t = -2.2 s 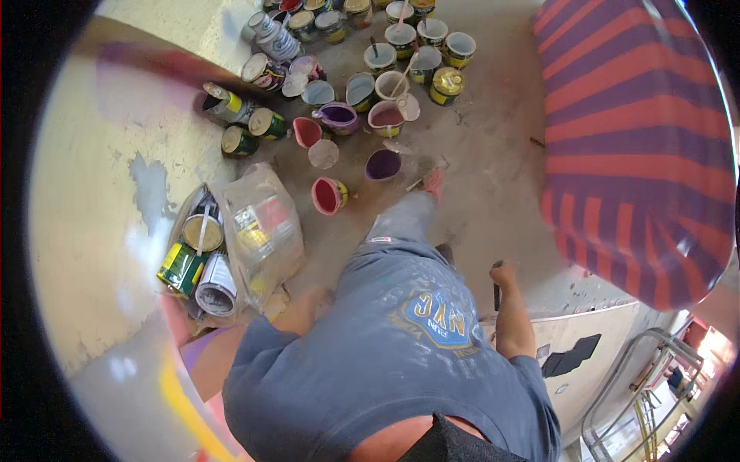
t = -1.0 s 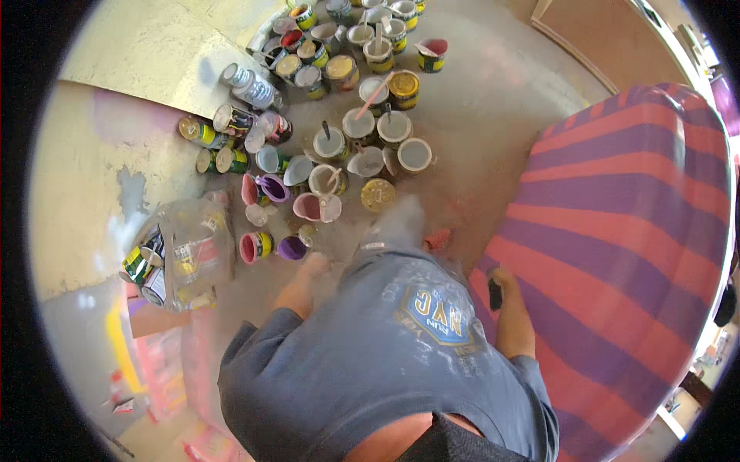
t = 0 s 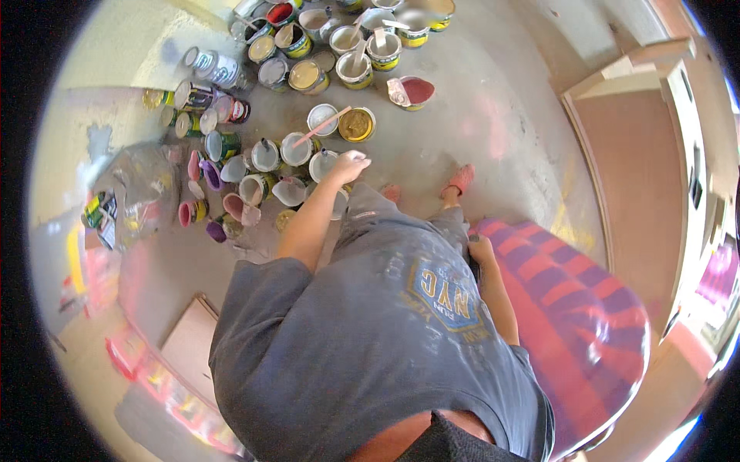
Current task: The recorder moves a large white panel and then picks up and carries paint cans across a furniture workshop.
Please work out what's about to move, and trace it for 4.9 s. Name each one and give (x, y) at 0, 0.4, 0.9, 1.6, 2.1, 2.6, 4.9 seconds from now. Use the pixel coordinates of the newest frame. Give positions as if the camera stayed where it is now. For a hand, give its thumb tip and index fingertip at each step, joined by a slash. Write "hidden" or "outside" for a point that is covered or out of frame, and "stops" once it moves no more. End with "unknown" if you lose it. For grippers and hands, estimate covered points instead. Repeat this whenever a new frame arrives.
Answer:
dark rectangular scraper blade: (473, 263) (553, 178) (514, 120) (412, 113) (283, 324) (230, 323) (172, 122)
left hand: (368, 162)/(363, 160) (381, 212)/(382, 219) (398, 209)/(397, 211) (394, 266)/(397, 266) (288, 329)/(290, 321) (220, 327)/(222, 323) (174, 110)/(174, 109)
right hand: (474, 240)/(473, 239) (539, 165)/(535, 162) (489, 113)/(482, 110) (393, 124)/(391, 123) (280, 329)/(276, 322) (233, 294)/(234, 288) (114, 58)/(112, 61)

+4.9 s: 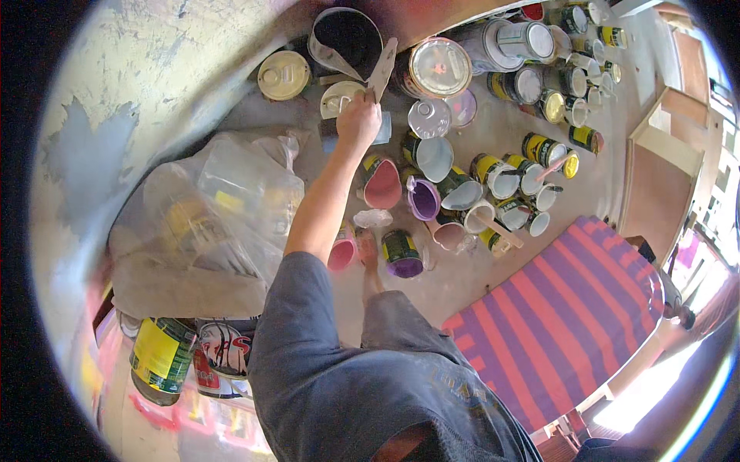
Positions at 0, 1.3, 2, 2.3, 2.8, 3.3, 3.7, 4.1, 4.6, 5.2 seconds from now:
green and yellow paint can with gold lid: (341, 102) (336, 128) (389, 324) (469, 358) (465, 406) (439, 428) (418, 433) (442, 432) (456, 429) (482, 394)
dark rectangular scraper blade: (376, 129) (344, 159) (375, 356) (430, 380) (463, 409) (450, 422) (435, 423) (438, 426) (451, 428) (478, 393)
flat wooden stir stick: (382, 70) (344, 84) (344, 84) hidden hidden hidden hidden hidden hidden hidden
left hand: (376, 101)/(369, 97) (335, 136)/(326, 131) (395, 339)/(378, 341) (455, 370)/(448, 368) (462, 409)/(467, 404) (440, 427)/(446, 424) (430, 430)/(428, 426) (440, 430)/(443, 422) (454, 429)/(461, 423) (477, 394)/(482, 392)

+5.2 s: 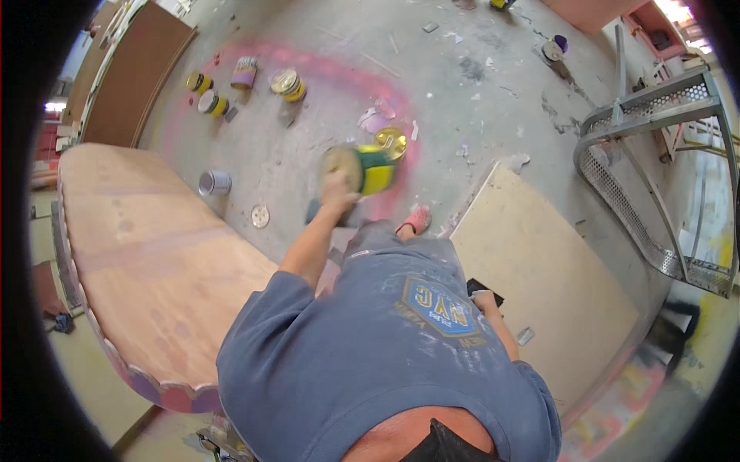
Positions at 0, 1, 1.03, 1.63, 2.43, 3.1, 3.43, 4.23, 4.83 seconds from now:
green and yellow paint can with gold lid: (360, 171) (393, 14) (392, 15) (360, 74) outside outside outside outside outside
dark rectangular scraper blade: (330, 215) (392, 38) (391, 37) (371, 74) outside outside outside outside outside
left hand: (357, 194)/(351, 178) (402, 30)/(382, 35) (401, 25)/(381, 31) (366, 66)/(351, 74) outside outside outside outside outside
right hand: (473, 295)/(471, 294) (511, 79)/(509, 81) (509, 76)/(507, 77) outside outside outside outside outside outside

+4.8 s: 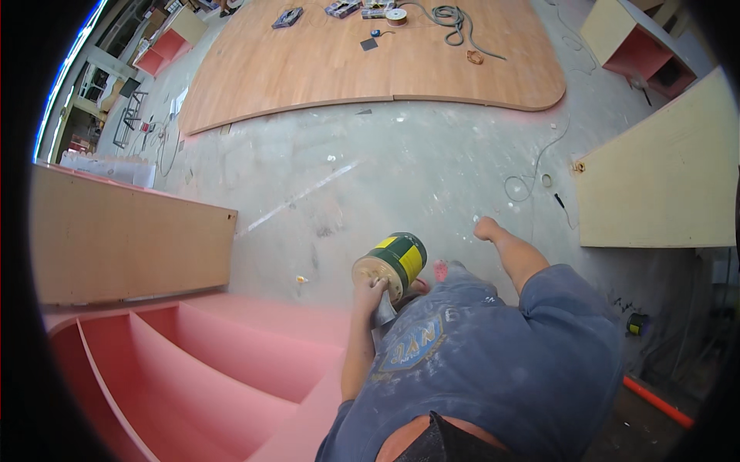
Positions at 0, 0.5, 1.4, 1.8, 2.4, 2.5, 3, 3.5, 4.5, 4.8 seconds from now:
green and yellow paint can with gold lid: (391, 266) (307, 193) (222, 156) (212, 143) (188, 132) (187, 127) (183, 122) (167, 98) (154, 94) (158, 96)
dark rectangular scraper blade: (384, 310) (308, 233) (229, 174) (217, 152) (195, 135) (193, 131) (189, 124) (172, 98) (159, 93) (162, 95)
left hand: (387, 280)/(380, 285) (307, 199)/(305, 209) (218, 154)/(220, 165) (213, 137)/(212, 145) (191, 125)/(192, 132) (189, 122)/(190, 129) (184, 117)/(187, 120) (168, 93)/(170, 98) (156, 90)/(156, 94) (157, 93)/(158, 97)
right hand: (478, 233)/(479, 233) (397, 185)/(399, 182) (287, 82)/(291, 82) (279, 85)/(281, 88) (240, 62)/(243, 62) (226, 58)/(230, 58) (226, 59)/(228, 60) (213, 51)/(214, 51) (190, 51)/(191, 52) (191, 55)/(192, 55)

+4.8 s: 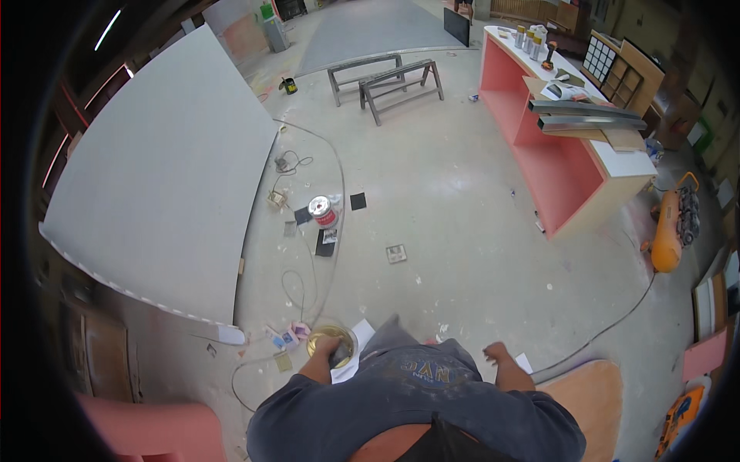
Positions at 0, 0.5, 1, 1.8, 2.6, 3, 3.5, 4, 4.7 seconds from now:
green and yellow paint can with gold lid: (332, 344) (363, 255) (403, 123) (439, 62) (439, 33) (440, 34) (447, 31) (461, 25) (483, 25)
dark rectangular scraper blade: (341, 351) (372, 268) (401, 147) (452, 71) (486, 35) (492, 33) (492, 33) hidden hidden
putty-stained gray scraper blade: hidden hidden (500, 28) (500, 28) (500, 28) (502, 37) (515, 37) (515, 43) hidden
left hand: (340, 337)/(333, 337) (377, 253)/(372, 253) (405, 124)/(403, 129) (446, 62)/(445, 65) (440, 34)/(434, 35) (444, 36)/(437, 35) (446, 32)/(442, 30) (462, 28)/(460, 26) (482, 26)/(482, 25)
right hand: (484, 352)/(486, 354) (483, 239)/(483, 239) (455, 138)/(455, 143) (463, 61)/(460, 60) (491, 29)/(492, 30) (503, 36)/(510, 40) (513, 35)/(519, 36) (498, 44)/(507, 46) (509, 31)/(510, 34)

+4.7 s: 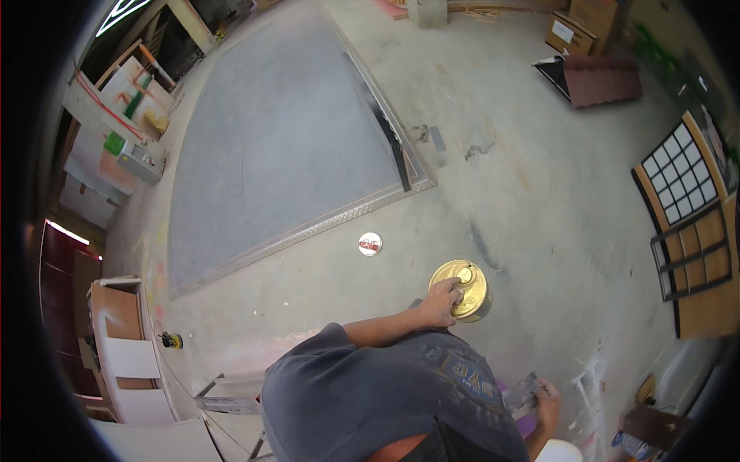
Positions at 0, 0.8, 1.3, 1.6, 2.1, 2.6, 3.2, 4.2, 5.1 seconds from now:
green and yellow paint can with gold lid: (460, 290) (465, 248) (472, 251) (472, 248) (466, 244) (460, 254) (460, 250) (462, 246) (469, 248)
smudged metal scraper blade: (523, 395) (537, 225) (490, 226) (492, 230) (483, 229) (501, 223) (491, 233) (479, 231) (483, 235)
left hand: (454, 316)/(458, 301) (468, 265)/(469, 253) (466, 263)/(469, 256) (470, 261)/(471, 254) (460, 241)/(454, 236) (448, 262)/(445, 267) (443, 256)/(440, 257) (464, 255)/(453, 247) (485, 237)/(488, 231)
right hand: (536, 395)/(540, 383) (541, 228)/(541, 222) (492, 225)/(493, 221) (493, 228)/(493, 223) (488, 230)/(485, 224) (500, 222)/(499, 218) (488, 232)/(488, 228) (479, 228)/(477, 226) (481, 229)/(480, 227)

